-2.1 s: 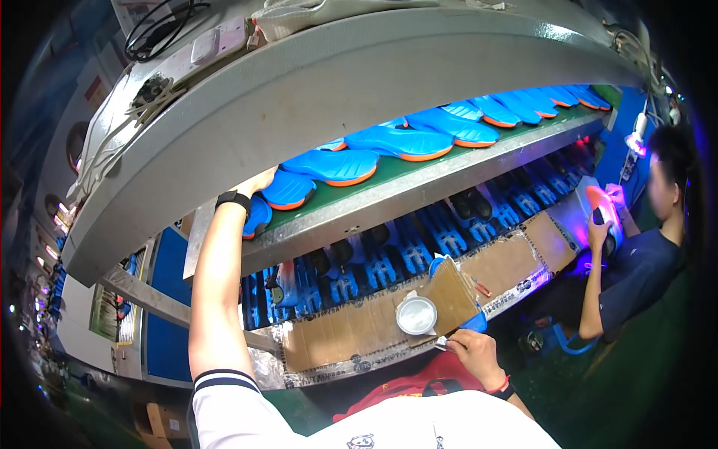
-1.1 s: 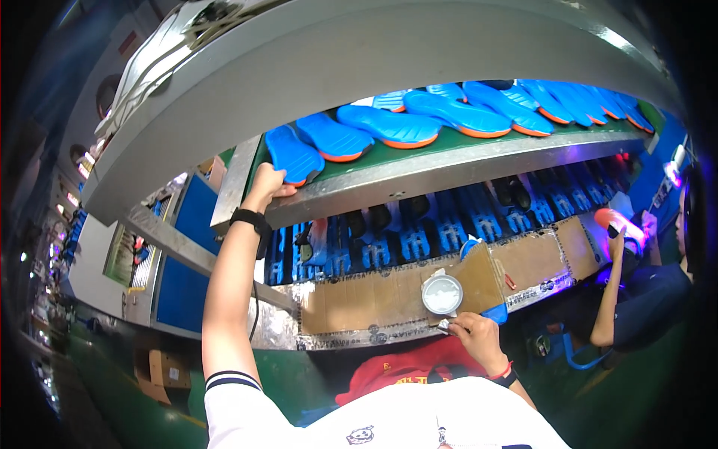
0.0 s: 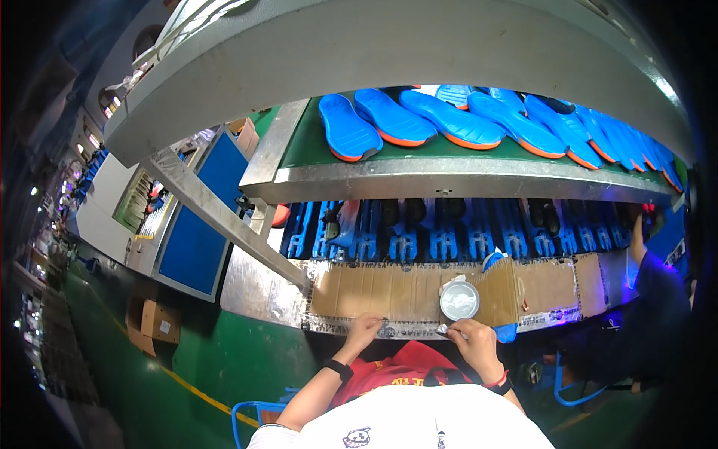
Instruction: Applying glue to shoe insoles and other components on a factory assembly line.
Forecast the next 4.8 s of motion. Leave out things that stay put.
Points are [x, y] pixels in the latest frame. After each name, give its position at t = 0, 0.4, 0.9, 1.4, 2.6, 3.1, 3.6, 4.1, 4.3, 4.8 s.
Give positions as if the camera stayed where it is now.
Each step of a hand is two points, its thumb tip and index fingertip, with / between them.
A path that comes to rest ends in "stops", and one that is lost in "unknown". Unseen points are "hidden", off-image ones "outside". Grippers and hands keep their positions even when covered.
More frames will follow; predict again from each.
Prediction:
metal clip with white glue swab: [444, 330] [443, 333] [449, 337] [450, 338] [449, 341] [479, 317] [475, 308] [478, 297] [479, 294] [477, 306]
left hand: [380, 321]/[380, 318] [383, 331]/[384, 327] [388, 334]/[388, 333] [392, 336]/[390, 335] [395, 341]/[394, 340] [393, 344]/[394, 342] [386, 347]/[386, 344] stops
right hand: [452, 333]/[455, 330] [452, 337]/[454, 334] [456, 341]/[458, 337] [456, 343]/[459, 338] [455, 345]/[457, 341] [485, 321]/[487, 320] [483, 310]/[485, 311] [484, 299]/[486, 300] [484, 293]/[487, 294] [483, 306]/[486, 307]

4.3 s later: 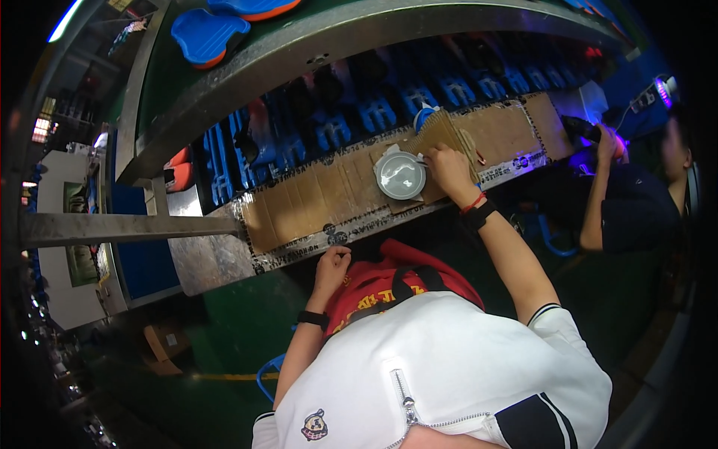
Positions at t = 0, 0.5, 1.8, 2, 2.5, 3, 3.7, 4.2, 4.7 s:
metal clip with white glue swab: [422, 161] [425, 175] [418, 156] [423, 169] [418, 195] [389, 180] [381, 187] [374, 174] [401, 191]
right hand: [427, 159]/[431, 159] [432, 174]/[436, 173] [426, 157]/[429, 156] [430, 168]/[431, 165] [426, 191]/[427, 188] [395, 180]/[396, 176] [394, 188]/[388, 187] [381, 177]/[380, 177] [411, 194]/[407, 194]

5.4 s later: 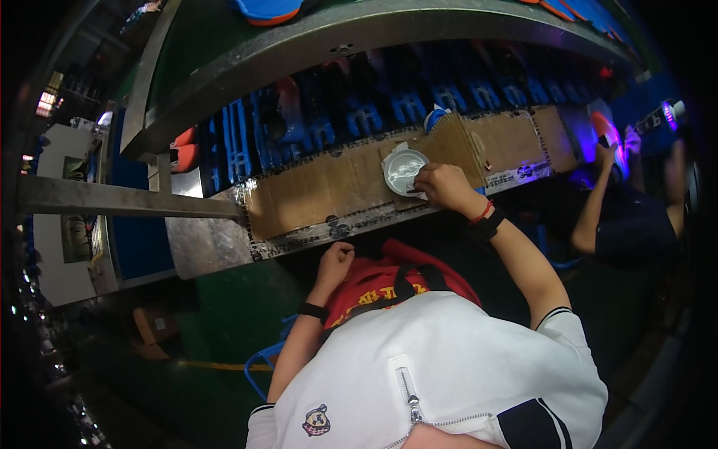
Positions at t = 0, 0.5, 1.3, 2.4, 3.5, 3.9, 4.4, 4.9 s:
metal clip with white glue swab: [414, 189] [410, 188] [413, 193] [444, 11] outside outside outside outside
right hand: [419, 190]/[418, 188] [414, 191]/[416, 189] [417, 184]/[417, 183] [461, 4]/[455, 4] outside outside outside outside

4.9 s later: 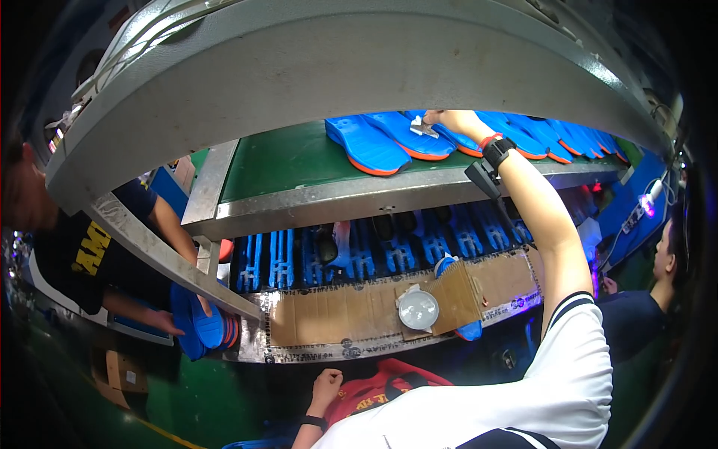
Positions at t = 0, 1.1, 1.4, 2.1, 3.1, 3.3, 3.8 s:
metal clip with white glue swab: [422, 127] [424, 127] [421, 131] [441, 140] [434, 127] [434, 135] [440, 147]
right hand: [426, 125]/[424, 122] [430, 127]/[430, 125] [430, 133]/[432, 133] [453, 130]/[442, 145] [440, 127]/[441, 128] [440, 126]/[440, 127] [451, 139]/[440, 150]

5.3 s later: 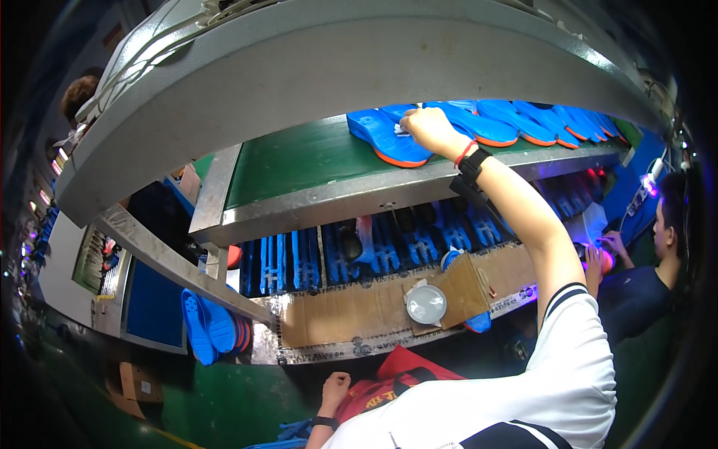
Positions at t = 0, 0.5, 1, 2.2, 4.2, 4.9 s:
metal clip with white glue swab: [403, 128] [408, 143] [420, 191] [391, 264] [441, 317] [430, 311]
stack of blue soles with holes: [222, 327] [222, 327] [222, 327] [222, 327] [357, 301] [369, 290]
left hand: [349, 378]/[347, 377] [350, 377]/[349, 376] [354, 376]/[351, 375] [225, 350]/[231, 353] [368, 337]/[352, 331] [429, 327]/[433, 308]
right hand: [411, 130]/[409, 129] [416, 135]/[414, 134] [433, 180]/[423, 187] [400, 261]/[401, 257] [451, 310]/[451, 309] [442, 319]/[438, 316]

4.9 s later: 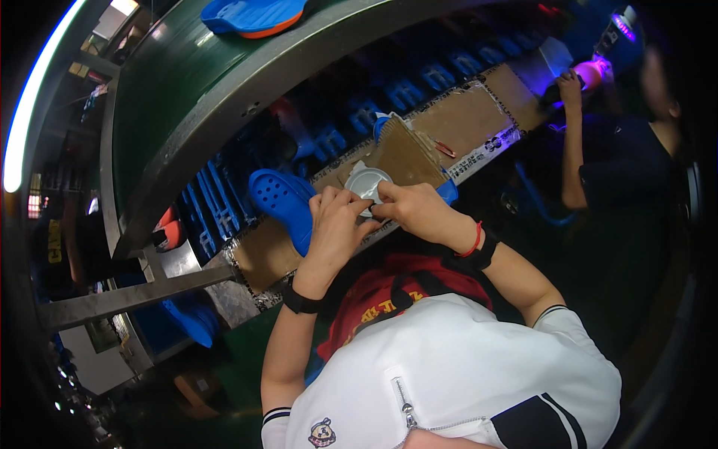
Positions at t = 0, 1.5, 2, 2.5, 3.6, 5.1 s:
metal clip with white glue swab: [369, 209] [355, 246] [340, 232] [342, 240] hidden [333, 218]
small red thread snips: [444, 149] [431, 151] outside hidden hidden [377, 199]
left hand: [376, 228]/[371, 204] [350, 246]/[343, 236] [330, 245]/[325, 235] [334, 242]/[326, 231] unknown
right hand: [387, 216]/[381, 212] [430, 153]/[441, 157] [584, 6]/outside unknown

